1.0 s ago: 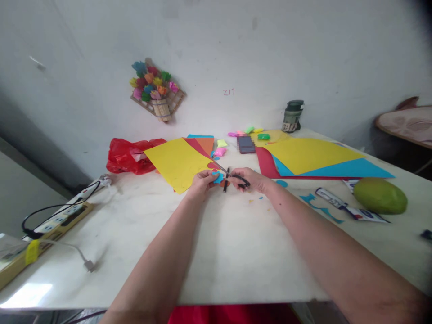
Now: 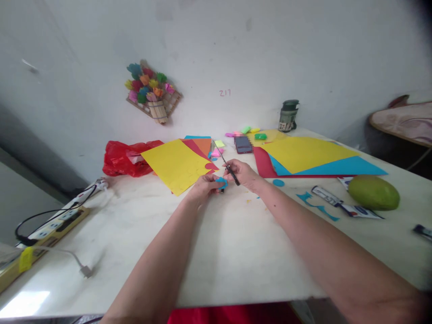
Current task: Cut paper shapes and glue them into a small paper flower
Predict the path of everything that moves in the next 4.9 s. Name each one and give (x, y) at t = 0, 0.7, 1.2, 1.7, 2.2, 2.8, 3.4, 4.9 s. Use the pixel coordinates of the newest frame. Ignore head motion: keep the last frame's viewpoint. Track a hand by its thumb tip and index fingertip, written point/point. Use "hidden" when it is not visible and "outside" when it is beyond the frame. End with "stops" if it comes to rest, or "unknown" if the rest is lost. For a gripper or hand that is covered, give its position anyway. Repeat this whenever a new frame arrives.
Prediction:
black-handled scissors: (227, 166) (229, 163) (229, 163) (229, 169) (228, 175) (229, 177) stops
small blue paper flower: (222, 183) (223, 180) (220, 178) (216, 174) stops
left hand: (225, 184)/(222, 184) (219, 176)/(222, 178) (220, 175)/(218, 176) (217, 173)/(215, 174) (217, 173)/(214, 175) (220, 176)/(219, 177) (217, 174)/(216, 178) (215, 173)/(213, 178)
right hand: (226, 178)/(225, 166) (227, 175)/(228, 165) (226, 173)/(227, 164) (228, 175)/(229, 175) (229, 180)/(233, 183) (227, 182)/(230, 183) stops

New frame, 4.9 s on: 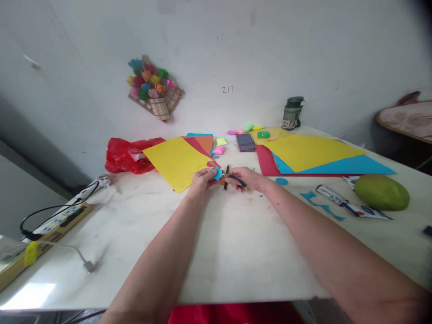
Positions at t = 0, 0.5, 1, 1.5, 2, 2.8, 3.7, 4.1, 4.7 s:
black-handled scissors: (228, 176) (228, 175) (228, 176) (229, 175) (228, 175) (229, 174) (231, 163) stops
left hand: (217, 170)/(215, 175) (217, 170)/(214, 176) (217, 171)/(214, 175) (217, 171)/(214, 175) (217, 171)/(214, 174) (217, 170)/(217, 173) (224, 174)/(221, 177) (225, 177)/(224, 177) (222, 174)/(220, 175)
right hand: (224, 182)/(229, 181) (225, 182)/(230, 182) (225, 183)/(230, 182) (225, 181)/(232, 184) (224, 180)/(230, 184) (226, 179)/(233, 183) (229, 174)/(229, 167) stops

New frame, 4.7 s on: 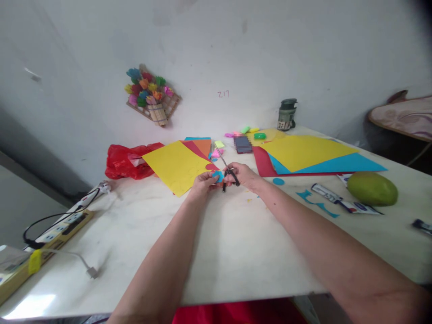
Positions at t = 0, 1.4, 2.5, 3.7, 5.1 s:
black-handled scissors: (227, 167) (228, 166) (226, 176) stops
right hand: (226, 179)/(225, 171) (226, 177)/(225, 167) (225, 179)/(231, 184) stops

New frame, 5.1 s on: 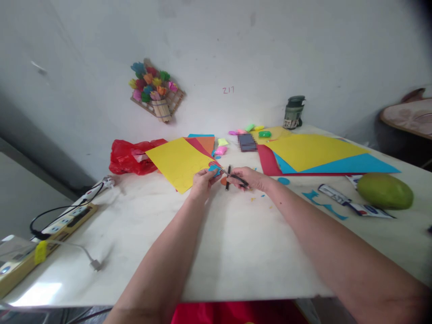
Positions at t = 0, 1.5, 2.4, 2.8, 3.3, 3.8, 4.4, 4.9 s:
black-handled scissors: (229, 175) (230, 174) (238, 159) (233, 164) (233, 160) (237, 158) (233, 161) (236, 159)
small blue paper flower: (215, 169) (215, 171) (225, 176) (228, 180) (226, 175) stops
left hand: (218, 170)/(216, 173) (217, 170)/(216, 171) (224, 174)/(228, 177) (226, 176)/(228, 180) (226, 176)/(226, 176) (224, 174)/(224, 175) (219, 171)/(225, 176) (225, 175)/(225, 176)
right hand: (227, 181)/(232, 182) (227, 181)/(232, 181) (234, 170)/(235, 162) (231, 175)/(231, 166) (232, 171)/(232, 163) (231, 167)/(234, 161) (230, 173)/(232, 164) (231, 168)/(233, 161)

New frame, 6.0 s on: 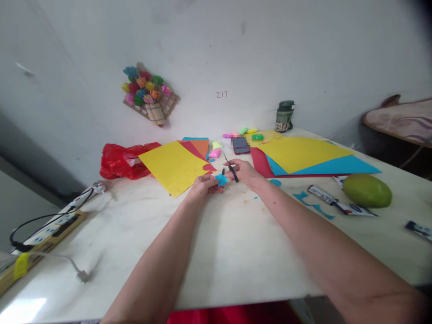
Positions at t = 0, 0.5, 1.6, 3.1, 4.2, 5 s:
black-handled scissors: (228, 164) (227, 167) (225, 167) (225, 177) stops
left hand: (220, 180)/(220, 181) (224, 181)/(218, 178) (219, 177)/(219, 180) (213, 173)/(213, 177) stops
right hand: (227, 176)/(224, 165) (226, 178)/(222, 167) (224, 178)/(223, 171) (224, 182)/(226, 184) stops

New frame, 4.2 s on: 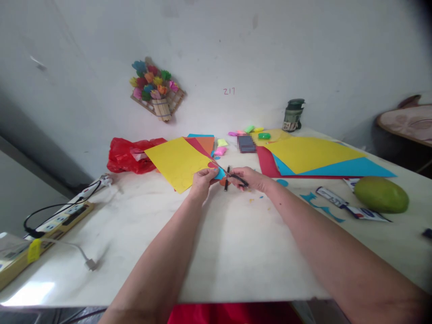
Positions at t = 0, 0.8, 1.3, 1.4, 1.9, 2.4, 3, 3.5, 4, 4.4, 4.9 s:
black-handled scissors: (229, 175) (229, 174) (230, 174) (230, 174) (236, 161) (233, 163) (233, 163) (240, 159) (234, 163) (235, 161) (242, 159)
small blue paper flower: (220, 174) (220, 173) (219, 173) (219, 173) (222, 175) (225, 176) (226, 173) (226, 174) (231, 180) (227, 175) (222, 170)
right hand: (232, 180)/(231, 182) (230, 180)/(229, 181) (230, 179)/(228, 181) (230, 180)/(228, 181) (233, 172)/(232, 166) (231, 175)/(229, 166) (231, 173)/(229, 164) (233, 164)/(235, 161) (232, 174)/(231, 165) (229, 170)/(232, 161) (235, 166)/(240, 163)

